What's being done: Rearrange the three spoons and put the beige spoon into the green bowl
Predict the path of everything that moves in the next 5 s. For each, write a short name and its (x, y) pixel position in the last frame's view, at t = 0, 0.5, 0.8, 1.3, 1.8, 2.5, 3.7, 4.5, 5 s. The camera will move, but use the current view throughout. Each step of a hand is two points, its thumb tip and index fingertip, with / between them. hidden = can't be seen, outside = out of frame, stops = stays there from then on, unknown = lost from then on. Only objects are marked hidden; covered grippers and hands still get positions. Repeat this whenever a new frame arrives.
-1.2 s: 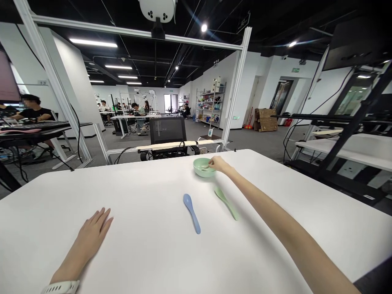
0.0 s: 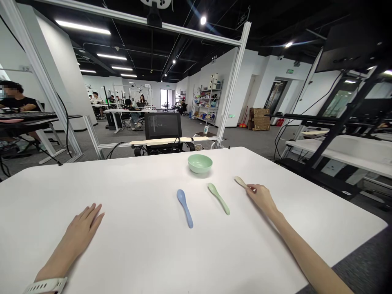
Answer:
green spoon: (218, 197) (218, 197) (215, 194) (170, 206) (178, 208) (188, 207) stops
blue spoon: (184, 207) (184, 207) (184, 207) (184, 207) (199, 199) (217, 196) stops
left hand: (101, 216)/(99, 206) (101, 216)/(100, 205) (130, 203)/(132, 201) (176, 194)/(173, 211) (177, 199)/(176, 213) (191, 205)/(184, 202) (173, 186)/(170, 205) (126, 194)/(121, 212) (109, 211)/(110, 200)
right hand: (244, 186)/(245, 189) (233, 187)/(237, 191) (213, 196)/(218, 201) (174, 207)/(180, 208) (199, 204)/(197, 201) (219, 200)/(220, 198) unknown

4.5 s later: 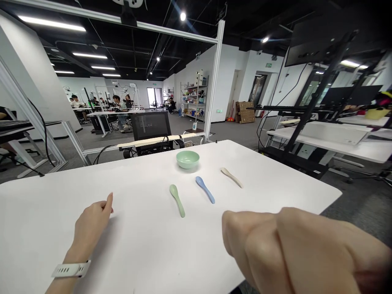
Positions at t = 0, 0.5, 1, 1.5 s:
left hand: (114, 196)/(111, 214) (99, 216)/(100, 205) (94, 217)/(93, 202) (94, 218)/(93, 202)

